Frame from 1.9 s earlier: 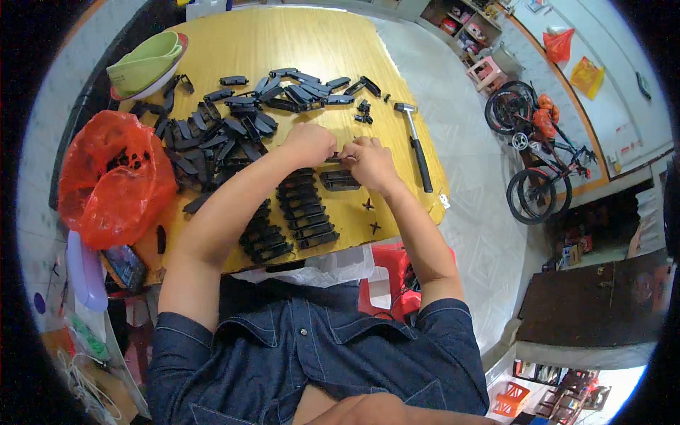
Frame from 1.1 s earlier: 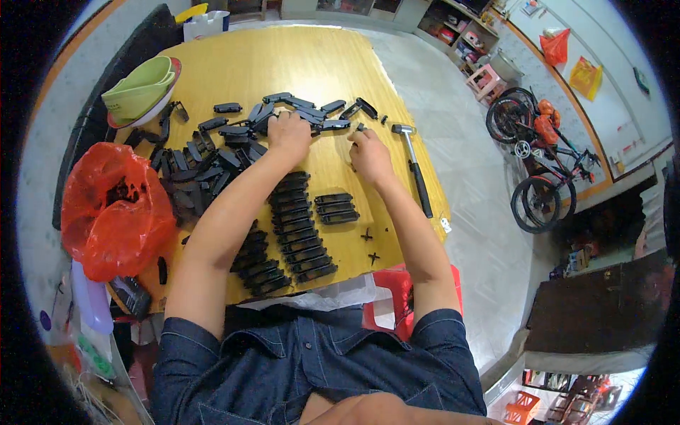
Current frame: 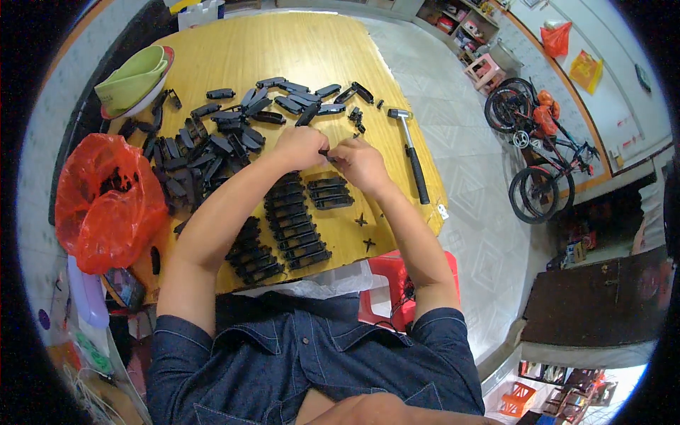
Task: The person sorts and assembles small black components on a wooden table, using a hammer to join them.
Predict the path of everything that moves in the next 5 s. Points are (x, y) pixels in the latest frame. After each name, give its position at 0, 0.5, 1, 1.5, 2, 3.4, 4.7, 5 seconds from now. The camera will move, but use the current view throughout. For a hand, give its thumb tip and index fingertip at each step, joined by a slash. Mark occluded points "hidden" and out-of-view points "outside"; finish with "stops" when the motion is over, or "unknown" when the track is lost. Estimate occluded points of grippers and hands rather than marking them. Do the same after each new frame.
black oblong plastic casing: (327, 155) (329, 155) (328, 176) stops
black oblong plastic casing: (307, 115) (307, 115) (313, 114) (333, 149) (328, 155) (331, 168) stops
black oblong plastic casing: (330, 109) (330, 109) (330, 109) (330, 109) (330, 109) (334, 146) (333, 160) (333, 160)
left hand: (323, 164)/(322, 150) (319, 159)/(319, 151) (306, 121)/(297, 118) (318, 157)/(324, 151) (321, 161)/(329, 141) (331, 137)/(335, 129) (317, 152)/(323, 149) (277, 119)/(276, 113)
right hand: (337, 162)/(333, 156) (336, 160)/(336, 152) (366, 128)/(365, 127) (357, 139)/(355, 135) (343, 161)/(337, 156) (354, 129)/(360, 125) (360, 122)/(362, 124) (361, 118)/(368, 113)

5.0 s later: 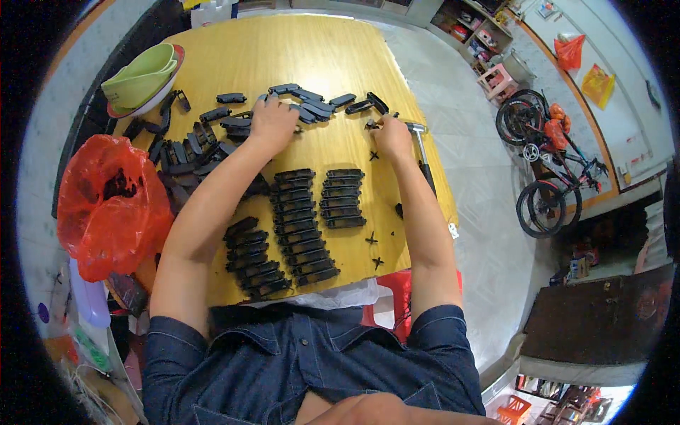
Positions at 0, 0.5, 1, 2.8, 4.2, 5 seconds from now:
black oblong plastic casing: (289, 127) (343, 158) (345, 162) (343, 169) stops
black oblong plastic casing: (304, 115) (304, 115) (304, 115) (335, 154) (337, 163) (337, 163)
black oblong plastic casing: (317, 110) (317, 110) (317, 110) (317, 110) (317, 136) (333, 148)
left hand: (288, 127)/(288, 121) (334, 166)/(345, 141) (334, 163)/(340, 141) (322, 151)/(335, 148) (313, 135)/(320, 128) (322, 154)/(335, 120)
right hand: (374, 130)/(381, 124) (354, 156)/(351, 152) (349, 153)/(350, 151) (355, 144)/(353, 140) (365, 143)/(366, 139) (344, 148)/(337, 146)

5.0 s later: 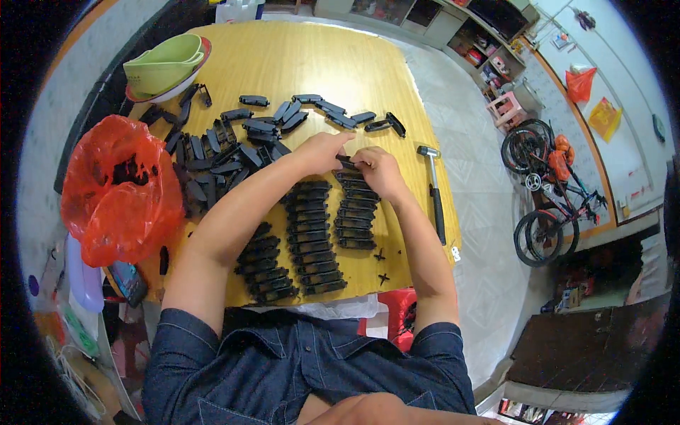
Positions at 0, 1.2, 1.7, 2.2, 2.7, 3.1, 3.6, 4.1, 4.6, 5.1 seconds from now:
red plastic bag: (120, 189) (120, 189) (141, 176) (145, 173) (142, 184) (125, 196) stops
handful of small black parts: hidden hidden hidden hidden (163, 146) (177, 134) (201, 222) (221, 189) (247, 171) (245, 176)
left hand: (338, 167)/(353, 135) (236, 335)/(239, 331) (237, 323)/(238, 315) (240, 321)/(241, 314) (242, 323)/(243, 315) (220, 331)/(236, 326) (191, 191)/(200, 186) (202, 168)/(212, 159) (232, 153)/(244, 146) (230, 158)/(242, 153)
right hand: (360, 164)/(354, 161) (175, 163)/(172, 155) (163, 169)/(159, 162) (147, 167)/(147, 155) (145, 145)/(152, 142) (154, 115)/(157, 120) (179, 205)/(182, 208) (221, 196)/(227, 189) (239, 186)/(241, 177) (237, 172)/(235, 162)

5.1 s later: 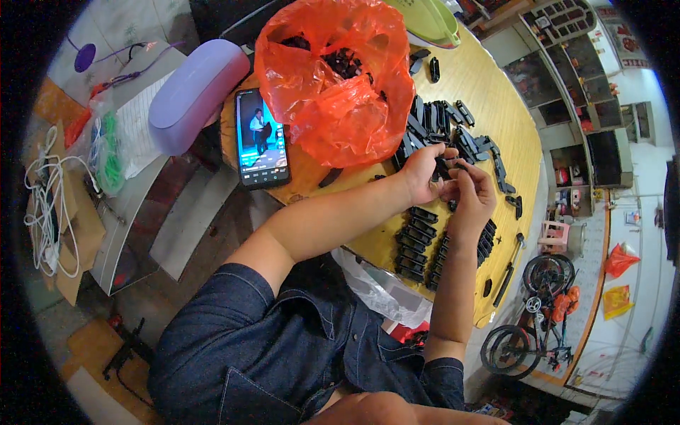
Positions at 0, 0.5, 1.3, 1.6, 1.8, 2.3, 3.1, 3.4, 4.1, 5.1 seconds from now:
handful of small black parts: (440, 169) (442, 179) (437, 179) (435, 171) (420, 164) (421, 168) (428, 175) (424, 171) (421, 177) (426, 182)
left hand: (439, 145)/(453, 153) (448, 159)/(458, 167) (444, 156)/(454, 161) (445, 154)/(451, 158) (430, 143)/(440, 149) (430, 147)/(440, 154) (436, 150)/(452, 159) (434, 147)/(449, 156) (433, 156)/(448, 163) (437, 157)/(452, 166)
right hand: (462, 172)/(463, 163) (455, 188)/(457, 180) (462, 190)/(468, 189) (493, 219)/(492, 216) (487, 226)/(487, 227) (482, 217)/(483, 216) (446, 184)/(448, 176) (455, 189)/(457, 185) (482, 222)/(482, 220) (456, 204)/(460, 200)

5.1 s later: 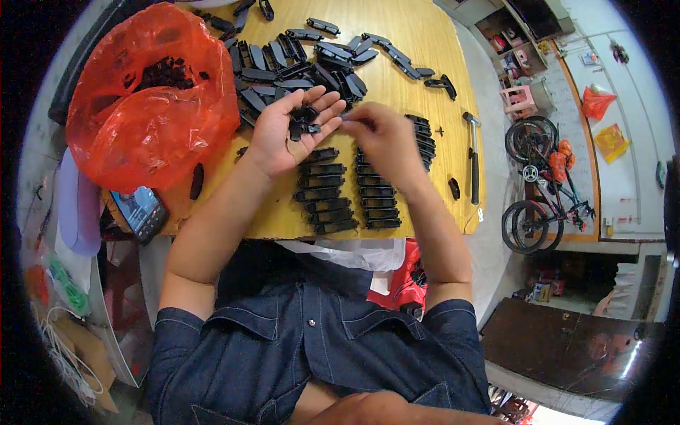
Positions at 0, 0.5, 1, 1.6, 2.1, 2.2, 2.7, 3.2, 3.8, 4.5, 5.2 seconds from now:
handful of small black parts: (303, 122) (324, 123) (302, 123) (309, 127) (304, 130) (303, 127) (308, 126) (300, 123) (308, 129) (311, 132) hidden
left hand: (299, 90)/(322, 88) (322, 96)/(339, 96) (303, 97)/(324, 96) (306, 94)/(334, 97) (300, 95)/(329, 95) (299, 94)/(327, 94) (301, 95)/(329, 96) (295, 92)/(323, 92) (302, 95)/(332, 97) (305, 99)/(332, 101) unknown
right hand: (348, 125)/(351, 117) (357, 128)/(356, 121) (421, 134)/(421, 135) (392, 125)/(398, 123) (322, 127)/(320, 115) (323, 125)/(323, 118) (333, 129)/(339, 120) (419, 142)/(419, 140) (370, 133)/(376, 125) (339, 121)/(338, 115) (425, 148)/(426, 143)

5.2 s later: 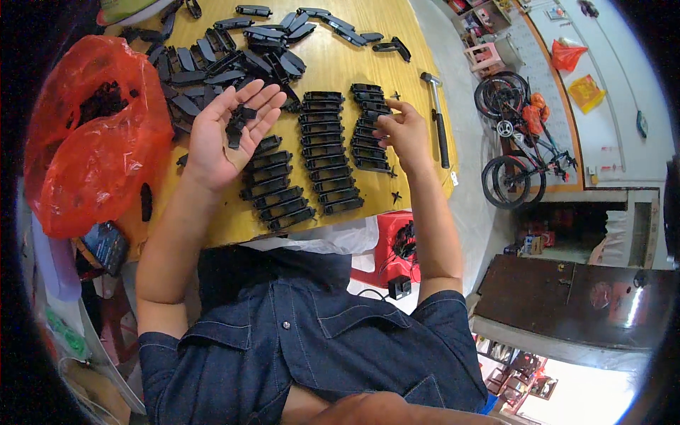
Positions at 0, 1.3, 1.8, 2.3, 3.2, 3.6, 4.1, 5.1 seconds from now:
handful of small black parts: hidden (239, 124) (256, 125) (259, 122) (251, 125) (247, 127) (253, 129) (249, 123)
right hand: (380, 116)/(381, 111) (367, 121)/(371, 118) (267, 121)/(265, 104) (349, 110)/(348, 105) (366, 128)/(370, 126) (290, 130)/(290, 119) (259, 152)/(261, 139) (356, 136)/(359, 126)

